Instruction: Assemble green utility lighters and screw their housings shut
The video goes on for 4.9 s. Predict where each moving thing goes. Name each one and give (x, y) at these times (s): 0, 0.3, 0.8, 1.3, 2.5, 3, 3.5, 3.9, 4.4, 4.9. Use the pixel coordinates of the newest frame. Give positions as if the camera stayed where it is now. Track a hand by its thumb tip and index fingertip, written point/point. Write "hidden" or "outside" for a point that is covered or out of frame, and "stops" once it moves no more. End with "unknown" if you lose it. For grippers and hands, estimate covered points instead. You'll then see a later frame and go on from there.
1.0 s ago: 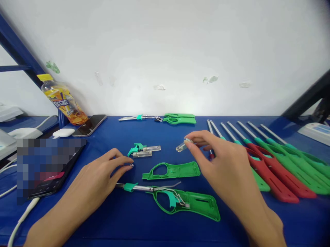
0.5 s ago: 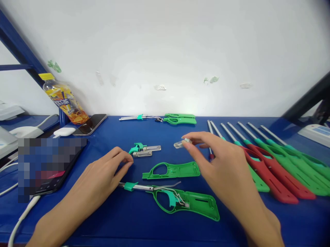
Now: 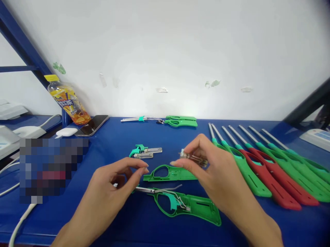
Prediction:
clear fuel tank: (194, 158) (174, 180) (169, 179) (167, 180) (162, 190) (195, 168) (193, 183) (192, 182) (191, 190) (191, 187)
small metal valve lever: (149, 176) (156, 180) (154, 183) (153, 182) (153, 191) hidden hidden hidden hidden hidden
left hand: (144, 169)/(145, 169) (156, 177)/(156, 181) (156, 178)/(149, 189) (153, 177)/(144, 192) (152, 183)/(137, 213) (158, 188)/(170, 188) (162, 190)/(176, 185) (161, 191)/(176, 187) (162, 190)/(177, 184) (161, 191)/(176, 183)
right hand: (173, 159)/(188, 161) (165, 185)/(162, 188) (160, 183)/(157, 187) (159, 184)/(155, 188) (165, 185)/(160, 197) (185, 167)/(177, 171) (186, 186)/(178, 185) (186, 185)/(183, 191) (181, 193)/(185, 204) (177, 191)/(186, 200)

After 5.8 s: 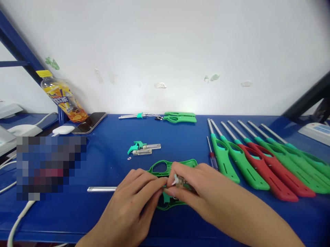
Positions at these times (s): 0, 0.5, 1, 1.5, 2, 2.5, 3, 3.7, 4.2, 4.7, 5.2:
clear fuel tank: (183, 182) (190, 174) (187, 182) (186, 182) (186, 182) (186, 182) (184, 186) (184, 188) (185, 191) (188, 185) (188, 187)
left hand: (156, 186)/(172, 184) (159, 185)/(173, 181) (159, 185)/(172, 180) (161, 185)/(173, 182) (161, 185)/(172, 181) (161, 185)/(172, 183) (161, 185)/(172, 185) (161, 188)/(174, 188) (162, 190)/(174, 191) (161, 187)/(173, 189) (160, 186)/(171, 190)
right hand: (169, 190)/(177, 195) (175, 183)/(175, 186) (178, 186)/(172, 186) (177, 187)/(171, 187) (177, 186)/(171, 185) (177, 186)/(172, 187) (177, 188)/(173, 192) (177, 190)/(176, 197) (178, 192)/(177, 199) (176, 189)/(178, 193) (181, 189)/(183, 195)

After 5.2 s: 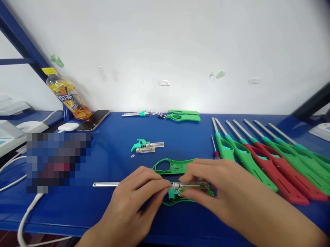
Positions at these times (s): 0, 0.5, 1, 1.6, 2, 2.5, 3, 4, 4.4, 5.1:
clear fuel tank: (192, 185) (190, 186) (194, 185) (192, 187) (192, 187) (192, 186) (193, 186) (196, 188) (196, 191) (199, 178)
left hand: (163, 184)/(175, 187) (163, 186)/(176, 188) (164, 185)/(174, 188) (162, 187)/(174, 191) (162, 187)/(174, 189) (163, 186)/(175, 190) (163, 183)/(173, 188) (147, 178)/(148, 179) (146, 178)/(146, 186) (144, 180)/(147, 188)
right hand: (184, 187)/(187, 193) (183, 186)/(188, 195) (190, 187)/(191, 193) (188, 187)/(189, 196) (186, 187)/(191, 197) (187, 188)/(192, 197) (189, 188)/(193, 195) (191, 192)/(191, 195) (193, 197)/(190, 197) (191, 183)/(189, 186)

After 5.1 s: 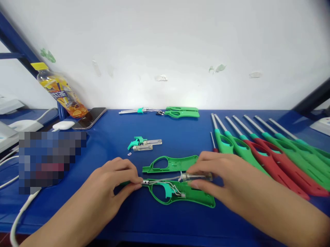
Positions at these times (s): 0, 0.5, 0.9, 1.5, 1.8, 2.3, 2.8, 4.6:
clear fuel tank: (197, 176) (196, 182) (197, 185) (197, 186) (197, 187) (197, 187) (196, 186) (191, 188)
green housing cover: (174, 164) (174, 164) (174, 164) (174, 164) (174, 164) (174, 164) (174, 164) (182, 174)
left hand: (141, 179)/(144, 187) (148, 184)/(157, 183) (156, 187)/(169, 187) (158, 184)/(168, 187) (155, 183)/(168, 186) (154, 189)/(171, 181) (159, 204)/(179, 190) unknown
right hand: (189, 181)/(188, 184) (192, 187)/(194, 189) (190, 188)/(190, 194) (189, 183)/(192, 197) (189, 187)/(192, 199) (196, 187)/(192, 194) (193, 184)/(193, 191) (195, 178)/(185, 170)

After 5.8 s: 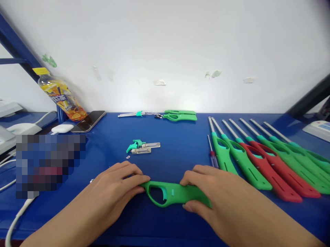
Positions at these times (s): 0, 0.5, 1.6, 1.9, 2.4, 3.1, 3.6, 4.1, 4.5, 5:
green lighter body with metal nozzle: (166, 196) (167, 196) (168, 193) (168, 191) (167, 193) (168, 182) (177, 185) (170, 186) (177, 183) (171, 181)
green housing cover: (176, 193) (178, 195) (178, 190) (178, 189) (178, 193) (178, 185) (188, 187) (181, 187) (188, 181) (181, 177)
left hand: (143, 185)/(155, 181) (141, 184)/(157, 182) (140, 184)/(156, 187) (142, 181)/(155, 180) (141, 179)/(154, 178) (146, 179)/(157, 178) (150, 183)/(157, 178) (142, 192)/(155, 184) (153, 185)/(168, 168) (154, 185)/(162, 190)

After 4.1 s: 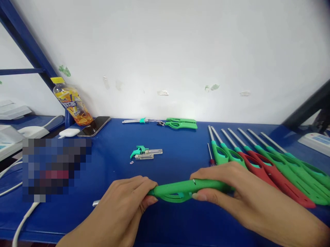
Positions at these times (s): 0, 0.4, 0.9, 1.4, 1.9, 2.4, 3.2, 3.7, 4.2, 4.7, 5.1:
green lighter body with metal nozzle: (174, 191) (181, 189) (175, 187) (166, 189) (164, 190) (164, 193) (158, 191) (158, 192) stops
green housing cover: (185, 192) (191, 187) (184, 183) (176, 186) (174, 193) hidden hidden hidden hidden hidden hidden
small screwdriver: (212, 160) (212, 160) (212, 160) (212, 160) (212, 160) (213, 163) (200, 162) stops
clear fuel tank: (144, 156) (144, 156) (144, 156) (144, 156) (144, 156) (144, 156) (147, 157) (152, 162) stops
left hand: (148, 196)/(160, 189) (158, 190)/(172, 174) (159, 190)/(165, 195) (164, 191)/(172, 188) (160, 189)/(169, 185) (164, 199)/(171, 178) (161, 185)/(159, 160) (155, 177)/(153, 156) (158, 180)/(158, 156) stops
right hand: (195, 188)/(189, 187) (189, 177)/(189, 186) (191, 190)/(182, 184) (179, 197)/(172, 194) (198, 173)/(193, 174) (212, 160)/(207, 158) (200, 166)/(197, 171) (202, 167)/(196, 171) stops

